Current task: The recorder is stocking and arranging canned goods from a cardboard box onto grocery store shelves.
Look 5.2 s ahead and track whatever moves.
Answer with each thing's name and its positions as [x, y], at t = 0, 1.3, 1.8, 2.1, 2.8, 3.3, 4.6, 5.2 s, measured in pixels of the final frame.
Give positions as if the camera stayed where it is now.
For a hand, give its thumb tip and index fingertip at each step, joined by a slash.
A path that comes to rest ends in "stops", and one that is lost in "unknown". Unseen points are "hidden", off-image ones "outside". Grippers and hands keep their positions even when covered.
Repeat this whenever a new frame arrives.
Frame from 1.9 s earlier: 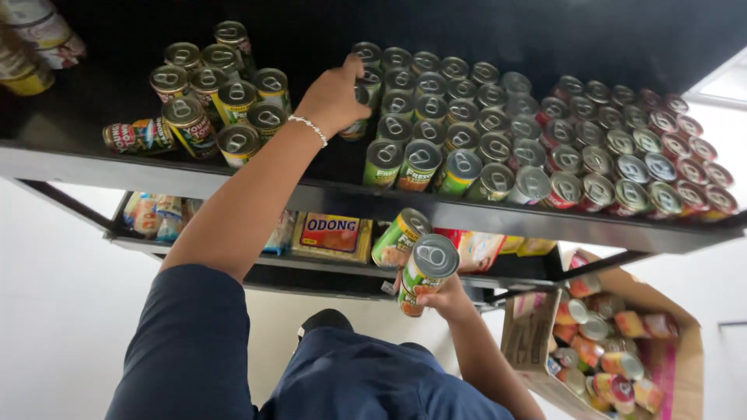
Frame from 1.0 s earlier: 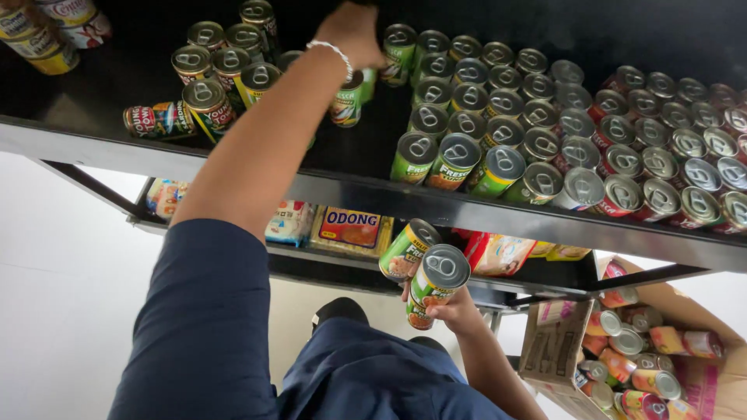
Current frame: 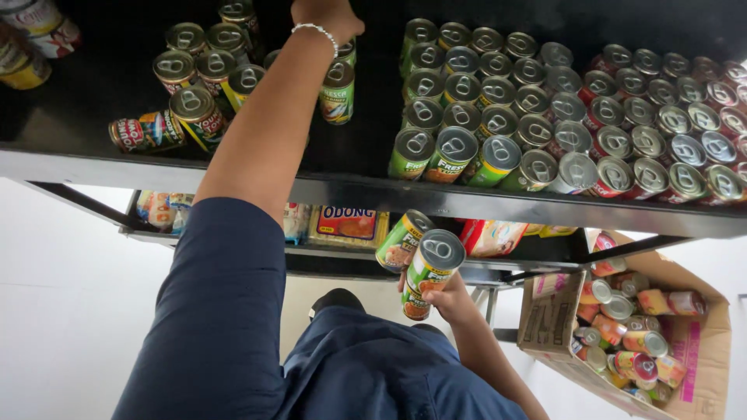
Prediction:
green Fresca can with yellow band: [404, 240] [435, 276] [438, 275] [436, 275] [443, 270] [438, 275] [429, 220] [439, 186]
green Fresca can with yellow band and silver lid: [435, 259] [473, 310] [479, 305] [474, 302] [478, 297] [473, 296] [481, 247] [500, 211]
green and orange Fresca can: [417, 300] [445, 332] [446, 330] [442, 330] [448, 327] [446, 330] [438, 282] [445, 254]
light green Fresca can: [421, 115] [421, 115] [398, 157] [380, 157] hidden hidden [403, 146] [403, 146]
light green Fresca can: [424, 86] [424, 86] [424, 86] [424, 86] [387, 128] hidden [372, 111] [372, 111]
light green Fresca can: [425, 58] [425, 58] [425, 58] [425, 58] [425, 58] [414, 106] hidden [377, 90]
light green Fresca can: [419, 34] [419, 34] [419, 34] [419, 34] [419, 34] [419, 34] [382, 34] [376, 66]
left hand: [359, 25]/[342, 11] [389, 172]/[380, 123] [401, 150]/[401, 115] [387, 142]/[381, 110] [397, 110]/[386, 77] [426, 107]/[414, 72] [397, 52]/[398, 26] [431, 218]/[472, 162]
right hand: [426, 296]/[410, 260] [460, 349]/[442, 295] [463, 343]/[444, 294] [459, 344]/[439, 295] [466, 335]/[449, 292] [462, 337]/[443, 295] [472, 284]/[441, 242] [486, 258]/[450, 210]

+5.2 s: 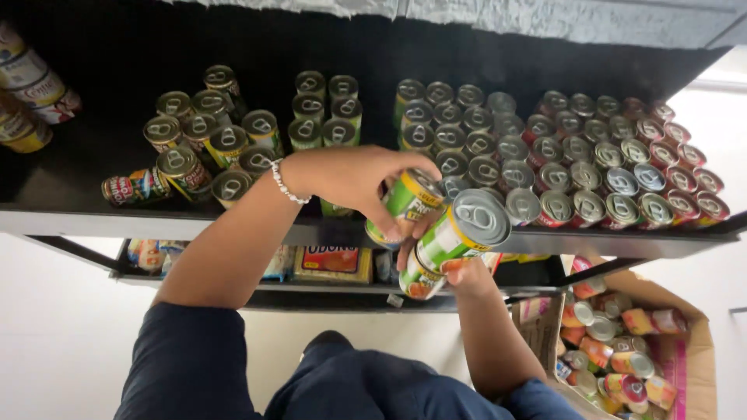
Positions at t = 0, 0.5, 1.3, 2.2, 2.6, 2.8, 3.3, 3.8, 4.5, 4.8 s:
green Fresca can with yellow band: [403, 208] [386, 130] [387, 139] [378, 95] [378, 107] [378, 107] [378, 107] [383, 94] hidden hidden
green Fresca can with yellow band and silver lid: [465, 229] [434, 237] [369, 154] [386, 124] [378, 124] stops
green and orange Fresca can: [423, 276] [421, 285] [403, 278] [402, 264] [387, 216] [375, 192] [380, 146] [379, 153] stops
left hand: [396, 240]/[436, 180] [389, 148]/[398, 117] [371, 184]/[385, 136] [383, 119]/[397, 91] [391, 250]/[406, 199] [385, 205]/[384, 159] [387, 154]/[377, 117] [392, 90]/[386, 90] [230, 169]/[228, 142] [228, 241]/[190, 193]
right hand: [456, 279]/[419, 231] [425, 276]/[410, 236] [382, 292]/[392, 225] [408, 261]/[408, 220] [376, 228]/[428, 159] [357, 235]/[427, 164] [409, 274]/[413, 262] [416, 284]/[417, 276] [333, 284]/[331, 280] [265, 235]/[258, 199]

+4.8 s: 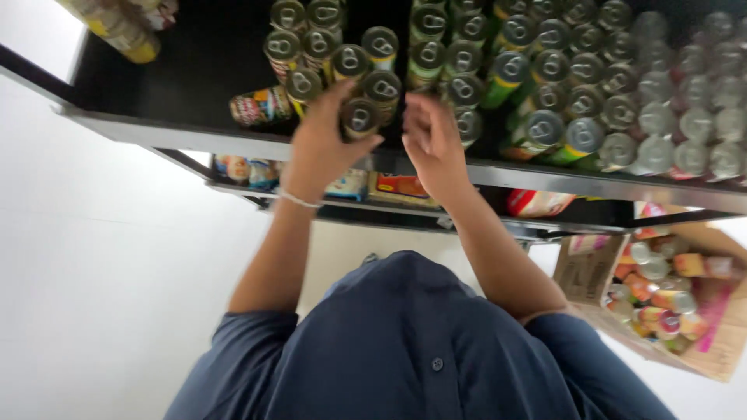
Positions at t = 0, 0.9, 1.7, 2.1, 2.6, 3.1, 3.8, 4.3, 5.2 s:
light green Fresca can: [426, 65] [426, 65] [426, 65] [426, 65] [426, 65] [426, 65] [426, 65] [429, 75] [437, 132]
light green Fresca can: [428, 24] [428, 24] [428, 24] [428, 24] [428, 24] [428, 24] [428, 24] [428, 24] [438, 37]
yellow-banded Fresca can: [360, 118] [442, 132] [499, 138] [510, 131] [504, 137] stops
yellow-banded Fresca can: [381, 93] [518, 89] [508, 94] [505, 91] [512, 103] stops
left hand: [377, 141]/[353, 85] [441, 148]/[437, 82] [510, 158]/[533, 109] [517, 154]/[529, 115] [481, 152]/[489, 106] [468, 155]/[488, 109] [456, 156]/[477, 107] [426, 97]/[433, 59] [445, 45]/[444, 16]
right hand: [406, 140]/[412, 100] [520, 102]/[559, 49] [520, 112]/[522, 65] [534, 105]/[517, 78] [534, 127]/[531, 114] [458, 186]/[484, 151] [453, 177]/[469, 148] [450, 177]/[468, 147] [455, 179]/[467, 155]

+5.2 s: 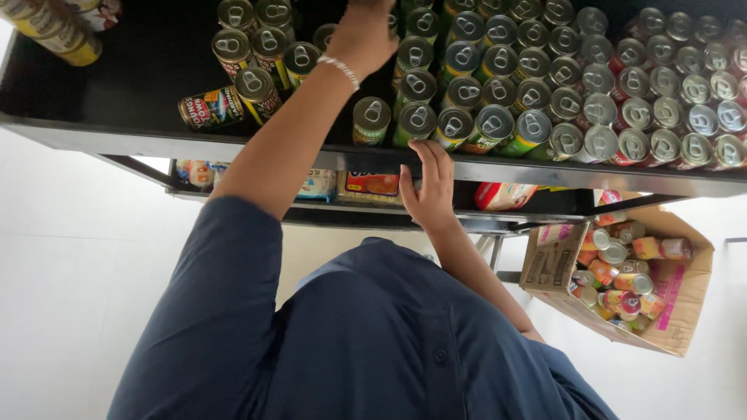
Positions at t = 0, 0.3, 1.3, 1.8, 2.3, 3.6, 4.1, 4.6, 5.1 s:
light green Fresca can: [386, 26] [386, 47] [376, 81] [387, 84] stops
light green Fresca can: hidden [379, 9] [379, 9] [388, 9] [376, 53] hidden [376, 53] stops
light green Fresca can: [421, 24] [421, 24] [421, 24] [421, 24] [421, 24] [425, 25] [406, 22] [396, 25] [395, 29]
left hand: [395, 35]/[392, 5] [388, 52]/[389, 24] [374, 79]/[368, 68] [388, 5]/[388, 3] [390, 51]/[385, 33] [441, 31]/[434, 6] [407, 41]/[422, 23] [391, 13]/[406, 12] [343, 80]/[334, 25]

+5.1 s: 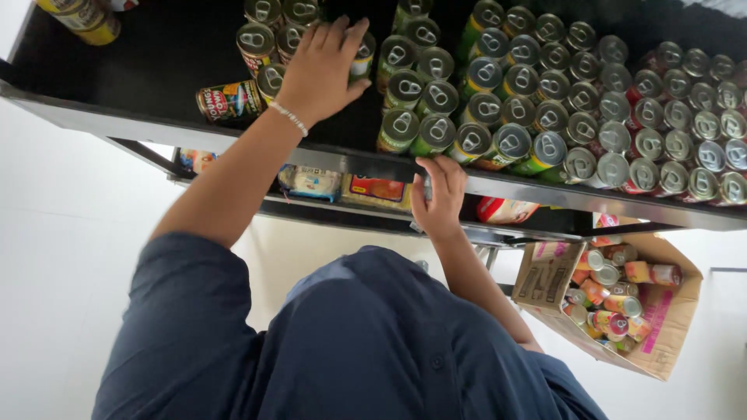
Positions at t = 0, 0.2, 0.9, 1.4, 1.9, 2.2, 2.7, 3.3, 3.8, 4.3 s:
light green Fresca can: [433, 65] [433, 65] [433, 65] [433, 65] [433, 65] [433, 65] [433, 65] [443, 61] [456, 63] [469, 81]
light green Fresca can: [419, 34] [419, 34] hidden hidden hidden hidden hidden [429, 31] [427, 28] [448, 56]
yellow-banded Fresca can: [332, 61] [326, 60] [422, 56] [462, 54] [473, 60] [485, 46] [459, 41] stops
yellow-banded green can with silver lid: [361, 56] [361, 57] hidden hidden hidden hidden [454, 8] stops
right hand: [418, 178]/[420, 161] [417, 179]/[420, 161] [435, 184]/[438, 159] [444, 203]/[444, 175] [446, 203]/[448, 176] [444, 200]/[448, 173] [449, 194]/[449, 170] [454, 112]/[463, 89] [475, 156]/[477, 145] [478, 182]/[506, 162]

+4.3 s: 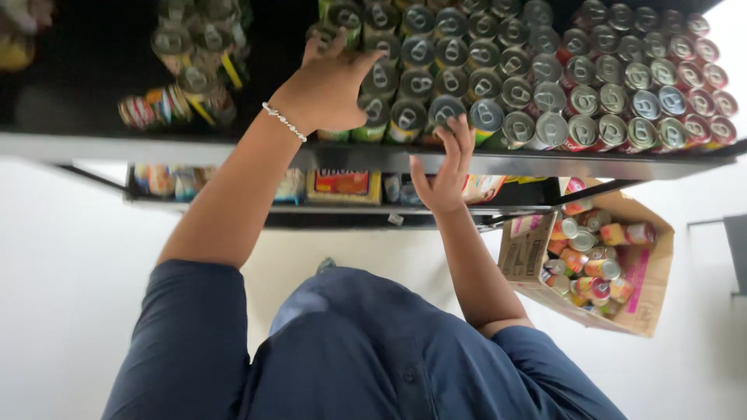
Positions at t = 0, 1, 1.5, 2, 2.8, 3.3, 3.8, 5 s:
light green Fresca can: [334, 131] [339, 103] [348, 108] [345, 126] stops
light green Fresca can: [342, 68] [342, 63] [354, 71] [351, 86] [351, 86] [351, 86] [351, 86] hidden
light green Fresca can: [323, 41] [338, 33] [360, 39] [352, 47] [358, 58] [358, 58] [358, 58] hidden
light green Fresca can: [343, 20] [343, 20] [343, 20] [355, 18] [364, 23] hidden hidden hidden
dark Young's Town can: [207, 97] [207, 97] [207, 97] [207, 97] [207, 97] [207, 97] [225, 101] hidden
left hand: [356, 108]/[373, 56] [342, 107]/[335, 55] [347, 103]/[362, 74] [348, 8]/[374, 24] [333, 128]/[339, 103] [216, 133]/[204, 116] [242, 111]/[211, 89] [429, 291]/[443, 292]
right hand: [416, 156]/[440, 130] [425, 150]/[435, 139] [424, 151]/[435, 141] [423, 156]/[429, 151] [427, 166]/[432, 152] [411, 181]/[418, 171] [318, 219]/[315, 213] [433, 296]/[435, 288]

